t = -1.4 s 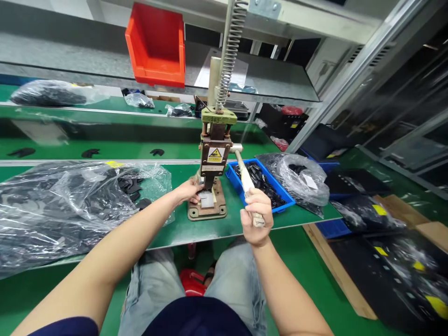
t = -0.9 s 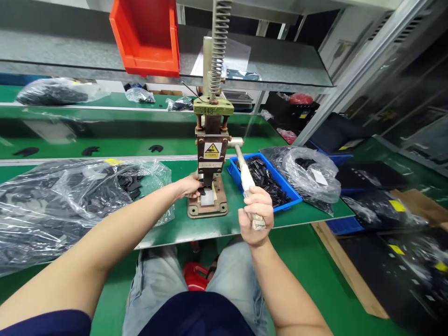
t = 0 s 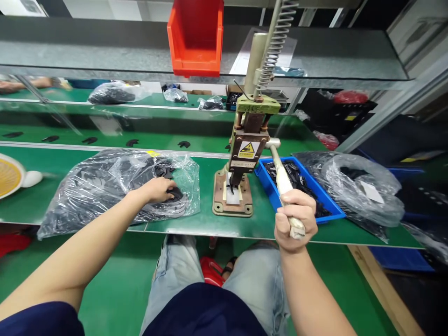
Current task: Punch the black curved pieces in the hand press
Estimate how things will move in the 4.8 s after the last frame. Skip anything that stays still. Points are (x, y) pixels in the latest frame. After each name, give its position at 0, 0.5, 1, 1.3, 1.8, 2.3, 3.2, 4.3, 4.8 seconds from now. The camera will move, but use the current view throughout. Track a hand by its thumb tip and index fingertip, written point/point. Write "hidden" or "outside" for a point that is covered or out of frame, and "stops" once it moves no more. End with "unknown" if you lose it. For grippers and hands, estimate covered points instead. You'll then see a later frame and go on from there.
tape-wrapped press lever: (284, 184) (284, 185) (285, 185) (285, 185) (284, 185) (312, 170) (329, 136) stops
flat black curved piece: (174, 193) (188, 180) (220, 184) (222, 185) (223, 185) (224, 186) (223, 219) (230, 219) (237, 217)
narrow black plastic clip: (232, 187) (232, 187) (232, 187) (232, 187) (232, 187) (232, 187) (233, 220) (236, 221) (244, 217)
left hand: (173, 197)/(176, 189) (196, 183)/(190, 182) (227, 185)/(220, 185) (227, 185)/(220, 186) (228, 187)/(220, 186) (231, 187)/(223, 186) (232, 216)/(220, 219) (232, 213)/(222, 212) (220, 220)/(218, 223)
right hand: (276, 212)/(279, 213) (277, 212)/(279, 213) (277, 214)/(279, 214) (278, 214)/(280, 214) (279, 214)/(281, 215) (305, 187)/(324, 165) (230, 219)/(229, 219) (237, 225)/(233, 219) (248, 214)/(242, 211)

